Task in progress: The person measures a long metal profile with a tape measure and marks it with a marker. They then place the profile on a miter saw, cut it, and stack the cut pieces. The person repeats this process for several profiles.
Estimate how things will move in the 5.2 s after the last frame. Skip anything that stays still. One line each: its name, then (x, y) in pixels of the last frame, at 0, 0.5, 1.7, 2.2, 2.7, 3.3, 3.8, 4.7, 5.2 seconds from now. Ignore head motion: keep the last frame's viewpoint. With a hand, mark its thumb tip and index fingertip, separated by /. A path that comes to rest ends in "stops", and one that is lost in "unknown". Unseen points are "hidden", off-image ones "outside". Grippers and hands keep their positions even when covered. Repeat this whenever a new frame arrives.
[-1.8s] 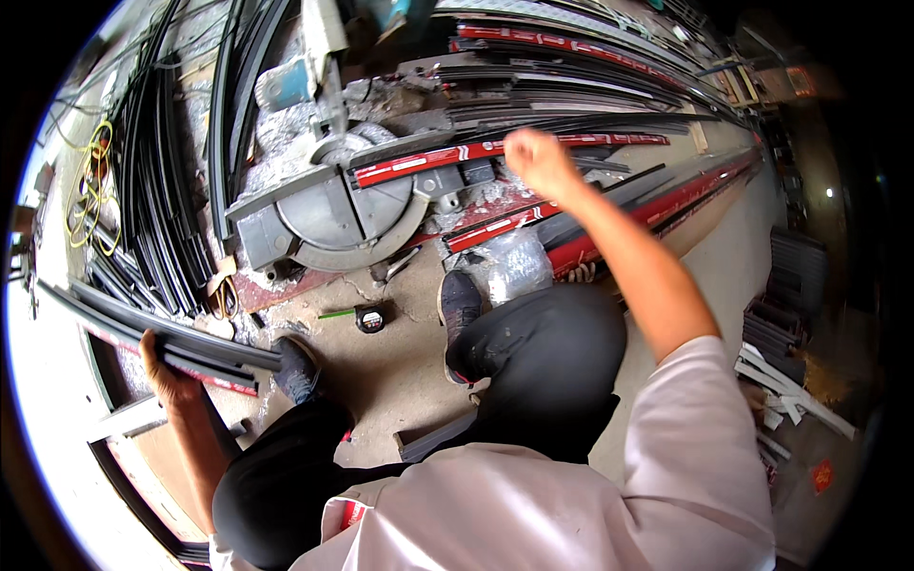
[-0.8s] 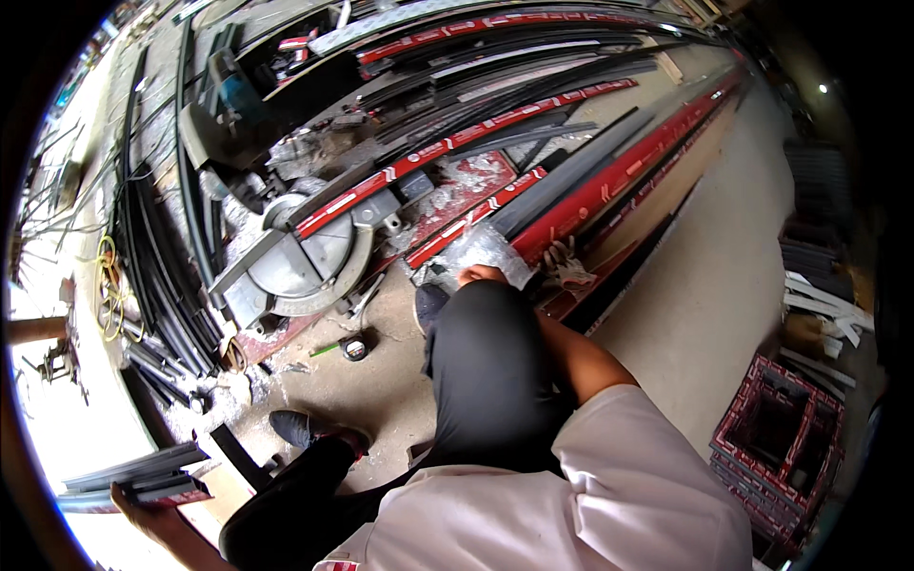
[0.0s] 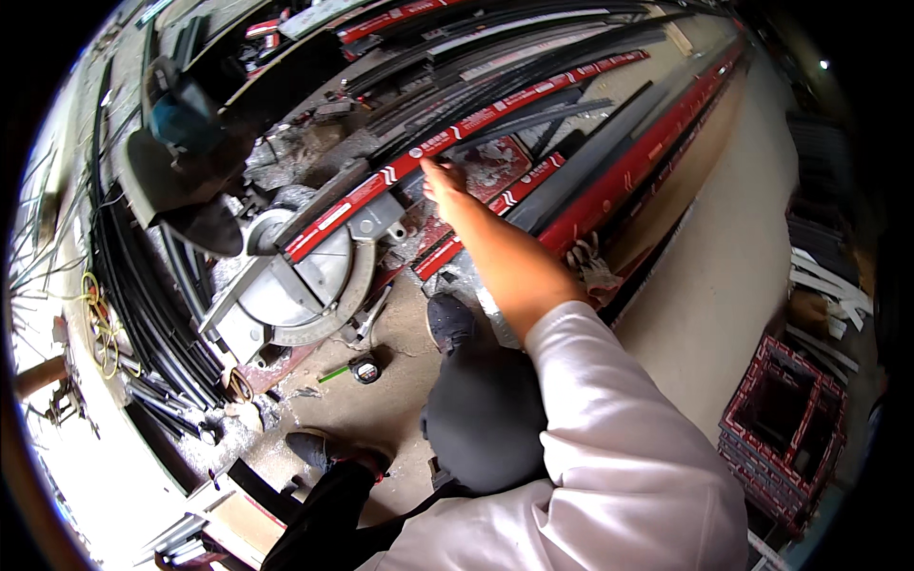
long red and black metal profile: (457, 133) (464, 131) (559, 180) (650, 223) (651, 246) stops
gray work glove: (590, 267) (590, 267) (590, 267) (590, 267) (590, 267) (593, 272) (654, 274) (589, 299) (588, 284)
long red cardboard box: (671, 214) (671, 214) (671, 214) (671, 214) (671, 214) (671, 214) (668, 255) (655, 258) (661, 248)
left hand: (181, 543)/(154, 547) (157, 533)/(144, 532) (141, 520)/(146, 507) (143, 520)/(152, 512) (143, 522)/(148, 517) (150, 506)/(147, 501) (130, 494)/(130, 487) (134, 502)/(143, 497) (147, 485)/(132, 485)
right hand: (421, 157)/(426, 175) (413, 148)/(439, 144) (499, 182)/(511, 191) (607, 222)/(615, 229) (607, 236)/(616, 242) (575, 280)/(590, 274) (657, 284)/(651, 280) (589, 308)/(594, 308) (581, 288)/(584, 285)

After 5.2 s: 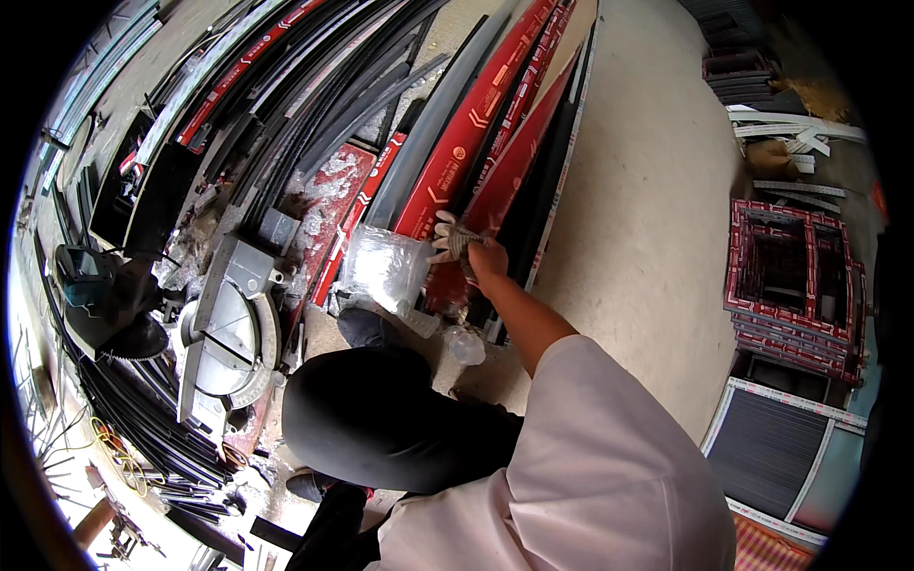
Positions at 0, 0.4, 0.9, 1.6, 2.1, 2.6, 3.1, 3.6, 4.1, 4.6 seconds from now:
gray work glove: (454, 240) (410, 235) (469, 237) (497, 219) (457, 217) (451, 243) hidden hidden hidden hidden
long red cardboard box: (531, 164) (516, 152) (531, 173) (535, 175) (526, 169) (528, 157) hidden hidden hidden hidden
right hand: (466, 245)/(474, 240) (414, 239)/(418, 240) (492, 239)/(487, 239) (517, 223)/(517, 217) (477, 221)/(483, 202) (478, 252)/(486, 235) (411, 218)/(399, 214) (289, 371)/(287, 360) (288, 314)/(299, 299) (311, 513)/(295, 391)

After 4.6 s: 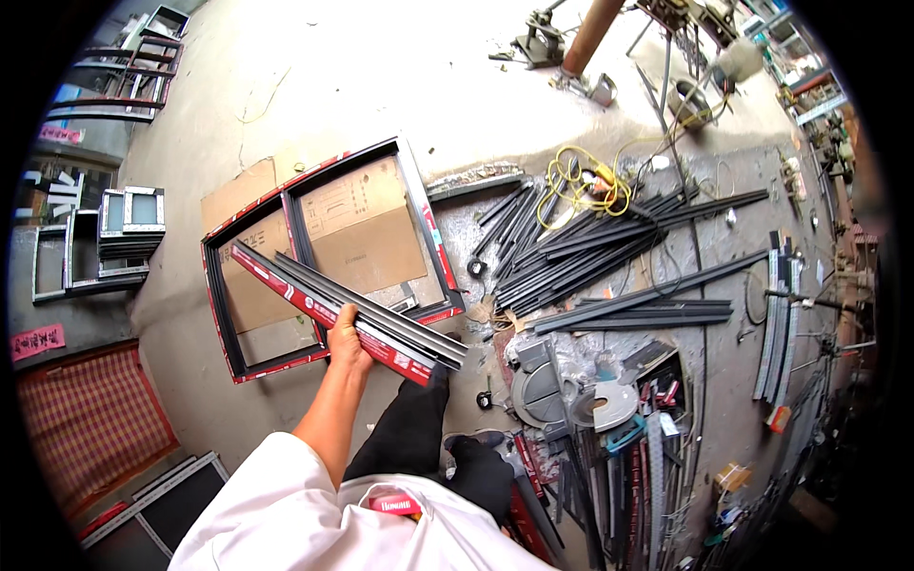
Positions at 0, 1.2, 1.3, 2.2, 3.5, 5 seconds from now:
bundle of short red and black metal profiles: (347, 314) outside outside outside outside outside
left hand: (356, 304)/(358, 304) (365, 32)/(356, 28) (408, 8)/(398, 7) outside outside outside
right hand: (493, 526)/(507, 522) (385, 15)/(408, 28) outside outside unknown

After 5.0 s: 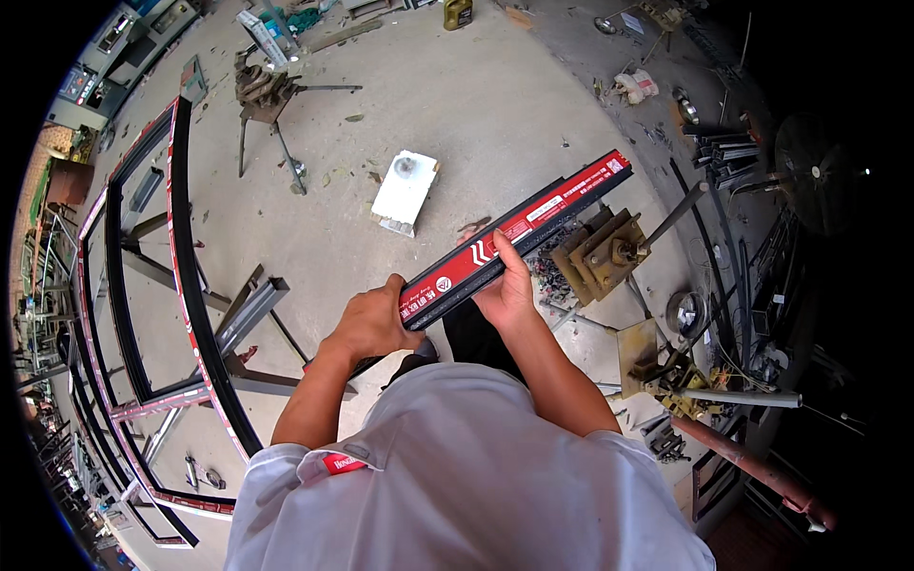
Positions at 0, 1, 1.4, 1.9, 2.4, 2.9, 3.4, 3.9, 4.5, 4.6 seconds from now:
bundle of short red and black metal profiles: (493, 254) (595, 106) (577, 143) (560, 182) (544, 185) (547, 182) (552, 183) (549, 179) (497, 202) (496, 201)
left hand: (418, 337)/(399, 297) (573, 94)/(571, 106) (556, 139)/(558, 148) (558, 175)/(558, 183) (546, 175)/(547, 185) (536, 178)/(541, 187) (532, 176)/(537, 182) (535, 174)/(539, 177) (546, 136)/(543, 136) (546, 134)/(543, 135)
right hand: (499, 231)/(486, 230) (599, 84)/(592, 89) (580, 133)/(580, 133) (578, 170)/(574, 172) (583, 179)/(582, 181) (579, 168)/(574, 176) (579, 168)/(575, 173) (566, 165)/(566, 169) (499, 184)/(509, 181) (495, 182)/(505, 179)

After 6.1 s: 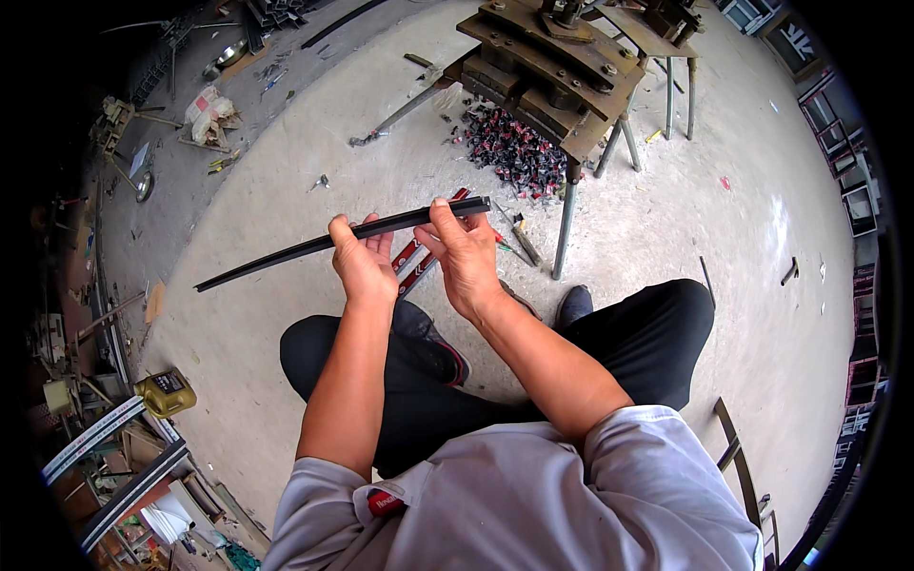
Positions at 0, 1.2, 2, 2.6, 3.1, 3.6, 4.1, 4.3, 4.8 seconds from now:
short black metal profile with red film: (347, 234) (364, 239) (419, 296) (413, 299) (397, 262) (413, 240) (425, 208) (427, 205) (440, 209)
left hand: (338, 214)/(355, 218) (327, 264)/(324, 280) (372, 308)/(379, 326) (367, 295)/(371, 321) (367, 288)/(362, 300) (363, 278)/(364, 289) (404, 245)/(389, 256) (410, 245)/(394, 244) (419, 258)/(402, 239)
right hand: (440, 200)/(442, 206) (484, 140)/(479, 156) (470, 241)/(470, 253) (471, 254)/(473, 260) (461, 238)/(458, 236) (460, 186)/(459, 200) (482, 135)/(476, 150) (491, 132)/(483, 145) (501, 134)/(491, 148)

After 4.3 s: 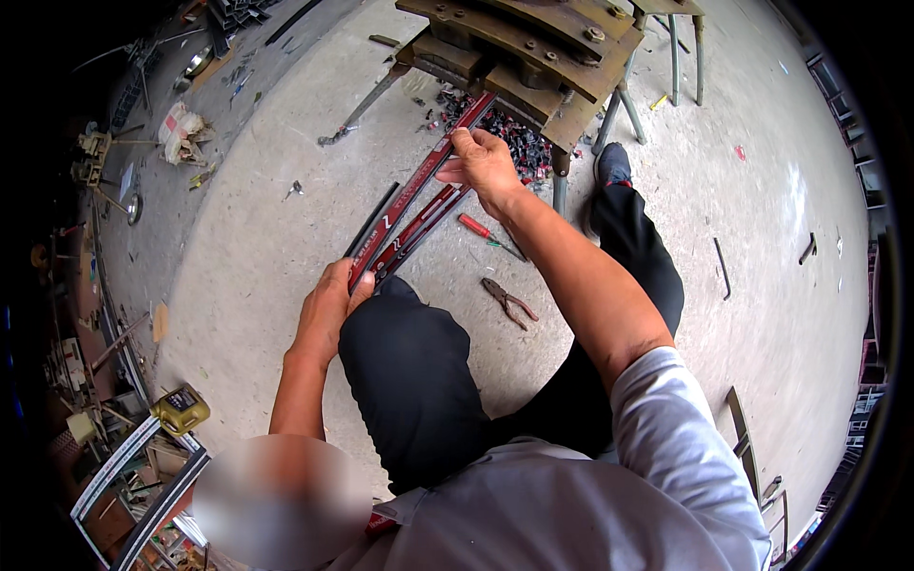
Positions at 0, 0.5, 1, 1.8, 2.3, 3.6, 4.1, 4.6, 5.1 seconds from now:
short black metal profile with red film: (386, 224) (399, 229) (403, 232) (406, 235) (412, 238) (413, 240) (411, 237) (406, 234) (405, 258)
left hand: (370, 275)/(356, 270) (380, 290)/(362, 267) (381, 304)/(363, 272) (389, 300)/(362, 278) (389, 305)/(366, 275) (395, 299)/(366, 268) (394, 292)/(371, 263) (386, 303)/(367, 273) (374, 336)/(357, 313)
right hand: (453, 125)/(448, 139) (465, 126)/(456, 143) (471, 125)/(466, 142) (477, 127)/(469, 142) (483, 129)/(473, 145) (483, 125)/(476, 151) (477, 123)/(486, 148) (474, 120)/(479, 142) (488, 120)/(479, 139)

